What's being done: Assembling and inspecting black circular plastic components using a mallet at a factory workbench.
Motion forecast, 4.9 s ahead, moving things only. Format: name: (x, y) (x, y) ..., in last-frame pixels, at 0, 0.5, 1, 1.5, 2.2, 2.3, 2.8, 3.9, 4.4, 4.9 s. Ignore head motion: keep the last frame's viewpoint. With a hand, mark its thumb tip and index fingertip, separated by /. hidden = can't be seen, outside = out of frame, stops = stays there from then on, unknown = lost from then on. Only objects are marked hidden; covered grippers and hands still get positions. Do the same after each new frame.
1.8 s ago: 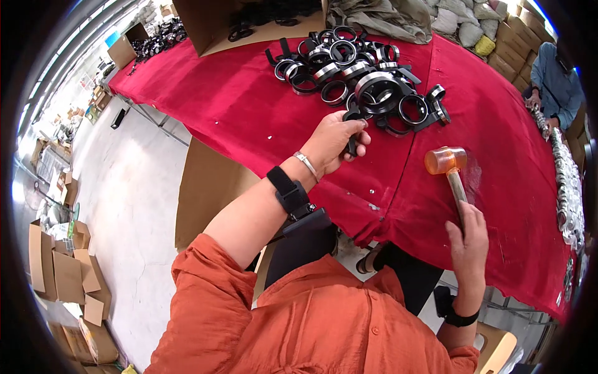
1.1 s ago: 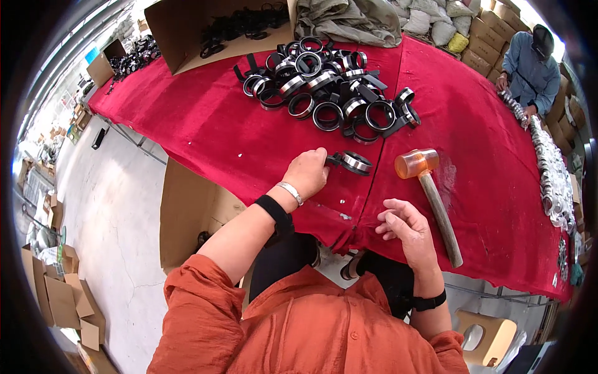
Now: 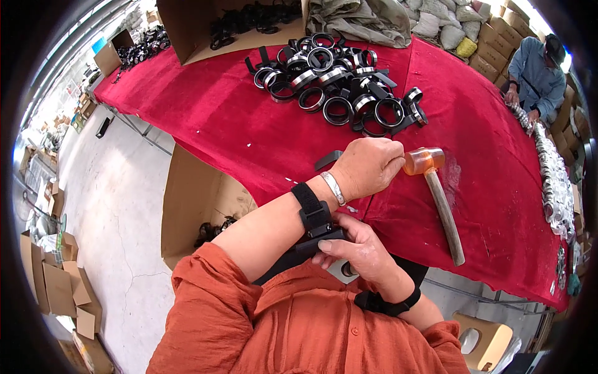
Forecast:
left hand: (401, 163)/(396, 159) (404, 157)/(399, 156) (410, 159)/(407, 158) (454, 169)/(449, 179) (438, 228)/(436, 223) (438, 252)/(437, 247) (424, 291)/(421, 286) (317, 353)/(320, 361) (352, 220)/(346, 219) (337, 176)/(332, 175)
right hand: (322, 242)/(314, 221) (327, 233)/(320, 210) (344, 215)/(342, 194) (343, 221)/(347, 204) (383, 221)/(358, 196) (378, 222)/(351, 206) (375, 255)/(338, 233) (226, 340)/(213, 325) (332, 288)/(319, 270) (312, 229)/(315, 211)

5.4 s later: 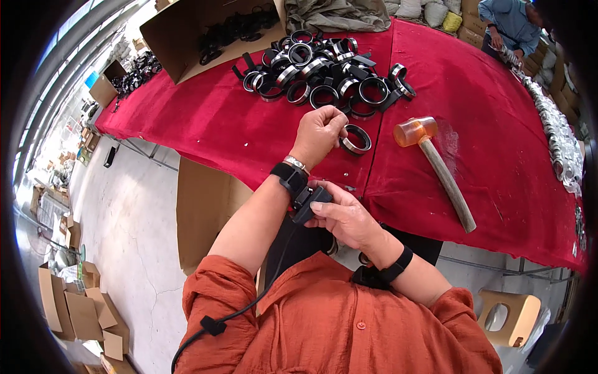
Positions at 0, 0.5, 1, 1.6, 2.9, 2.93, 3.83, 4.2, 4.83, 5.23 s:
orange-headed mallet with wooden handle: (429, 150) (429, 150) (428, 152) (427, 152) (427, 175) (425, 177) (392, 161) (402, 185) (344, 195) (369, 157)
black plastic ring with silver band and handle: (354, 139) (354, 139) (352, 133) (349, 124) (349, 181) (348, 181) (351, 183) (347, 183) (352, 179) (355, 182)
left hand: (346, 119)/(346, 126) (357, 119)/(360, 127) (342, 151)/(338, 126) (326, 138)/(319, 133) (333, 206)/(334, 215) (333, 206)/(334, 215) (337, 208)/(333, 219) (334, 208)/(334, 215) (336, 209)/(332, 218) (339, 208)/(333, 218)
right hand: (318, 202)/(308, 184) (313, 221)/(303, 195) (451, 188)/(458, 171) (442, 184)/(430, 178) (422, 248)/(431, 209) (422, 246)/(432, 205) (408, 212)/(411, 184) (419, 236)/(423, 208) (385, 238)/(377, 207) (392, 203)/(391, 176)

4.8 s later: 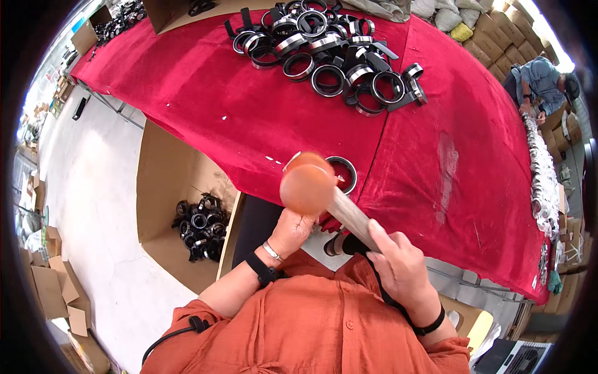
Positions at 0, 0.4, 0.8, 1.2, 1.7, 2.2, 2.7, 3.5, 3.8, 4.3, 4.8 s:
orange-headed mallet with wooden handle: (332, 198) (364, 156) (385, 160) (390, 174) (384, 181) (381, 184) (370, 164) (348, 156) (402, 170) (394, 178) (388, 181)
black plastic ring with silver band and handle: (339, 176) (342, 181) (340, 181) (333, 179) (281, 217) (328, 186) (340, 183) (324, 181) (191, 206) hidden hidden
black plastic ring with silver band and handle: (370, 102) (370, 102) (370, 102) (370, 102) (370, 102) (370, 102) (370, 102) (370, 102) (370, 102) (367, 100) (338, 163)
left hand: (318, 209)/(311, 217) (322, 209)/(313, 217) (319, 208)/(314, 216) (312, 210)/(308, 217) (261, 237)/(258, 226) (306, 217)/(305, 224) (318, 210)/(318, 219) (300, 208)/(301, 216) (184, 205)/(181, 201) (339, 107)/(341, 103) (299, 176)/(299, 187)
right hand: (373, 256)/(372, 224) (384, 217)/(388, 187) (403, 219)/(407, 191) (403, 237)/(408, 209) (393, 242)/(400, 216) (390, 244)/(396, 217) (392, 222)/(399, 193) (379, 226)/(385, 193) (411, 232)/(417, 206) (405, 237)/(410, 212) (398, 242)/(400, 219)

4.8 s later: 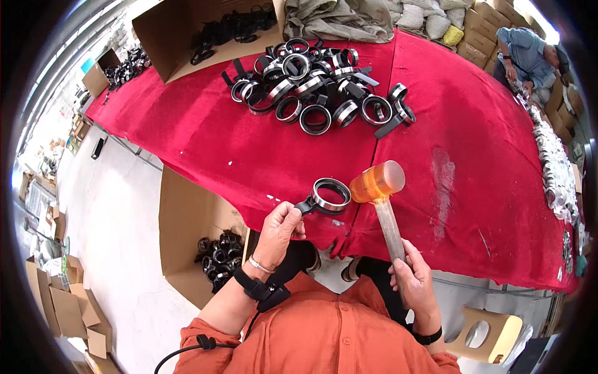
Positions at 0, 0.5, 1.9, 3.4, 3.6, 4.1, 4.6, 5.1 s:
orange-headed mallet with wooden handle: (383, 205) (402, 237) (368, 165) (328, 171) (353, 176) (372, 157) (364, 192) (387, 205)
left hand: (298, 210)/(300, 220) (314, 231)/(314, 238) (309, 232)/(309, 241) (314, 230)/(311, 239) (316, 231)/(312, 240) (313, 234)/(310, 243) (312, 233)/(311, 242) (309, 230)/(308, 240)
right hand: (398, 262)/(399, 240) (405, 291)/(416, 259) (396, 229)/(397, 200) (360, 239)/(363, 203) (378, 230)/(382, 204) (392, 227)/(398, 196) (386, 247)/(391, 219) (404, 265)/(410, 239)

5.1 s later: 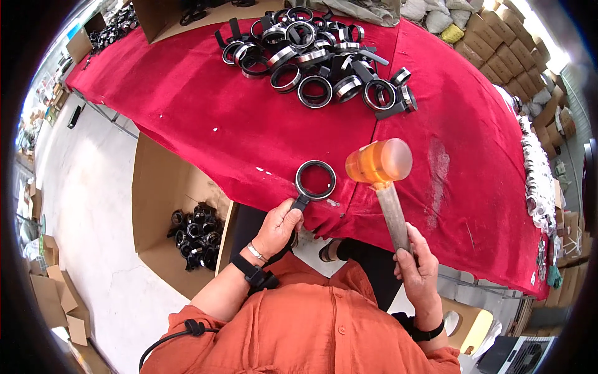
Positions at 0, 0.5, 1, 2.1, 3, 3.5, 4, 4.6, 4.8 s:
orange-headed mallet with wooden handle: (385, 189) (330, 150) (357, 157) (365, 179) (369, 190) (369, 191) (368, 154) (347, 160) (338, 172)
black plastic ring with silver band and handle: (315, 180) (318, 183) (320, 184) (319, 183) (294, 206) (297, 195) (316, 186) (320, 189) (322, 190)
left hand: (300, 208)/(297, 219) (303, 209)/(298, 219) (303, 211)/(301, 221) (301, 212)/(299, 221) (274, 225)/(276, 212) (283, 228)/(281, 217) (298, 214)/(298, 222) (301, 216)/(299, 226) (302, 217)/(300, 227)
right hand: (398, 252)/(406, 226) (366, 216)/(370, 185) (378, 223)/(383, 195) (390, 238)/(395, 210) (381, 245)/(383, 225) (381, 245)/(384, 224) (385, 226)/(394, 194) (379, 222)/(381, 193) (371, 226)/(373, 198)

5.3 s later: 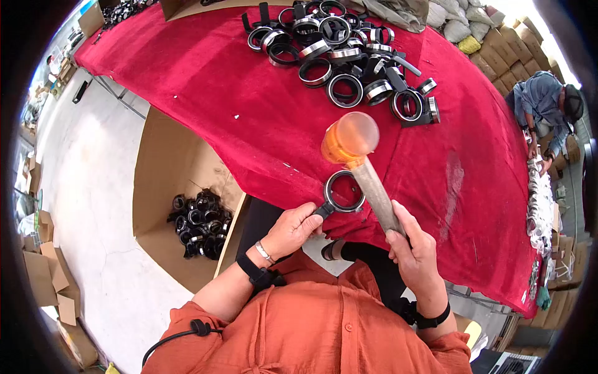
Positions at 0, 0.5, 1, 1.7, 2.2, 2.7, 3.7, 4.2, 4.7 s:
orange-headed mallet with wooden handle: (361, 167) (392, 181) (433, 194) (424, 192) (427, 192) (428, 190) (423, 188) (427, 241) (351, 208)
black plastic ring with silver band and handle: (344, 192) (265, 183) hidden hidden hidden hidden hidden hidden hidden
black plastic ring with silver band and handle: (406, 105) (406, 105) (406, 105) (347, 133) (325, 137) (344, 174) (348, 184) (347, 184) (353, 183)
left hand: (321, 217)/(315, 225) (243, 213)/(244, 221) (358, 144)/(359, 128) (345, 159)/(344, 156) (319, 154)/(311, 135) (324, 192)/(316, 175) (330, 209)/(328, 214) (326, 210)/(322, 220) (331, 210)/(324, 220)
right hand: (387, 235)/(390, 207) (404, 245)/(408, 218) (436, 243)/(448, 230) (427, 241)/(442, 226) (430, 241)/(443, 227) (430, 237)/(442, 225) (421, 230)/(415, 219) (422, 283)/(420, 250) (375, 260)/(381, 229)

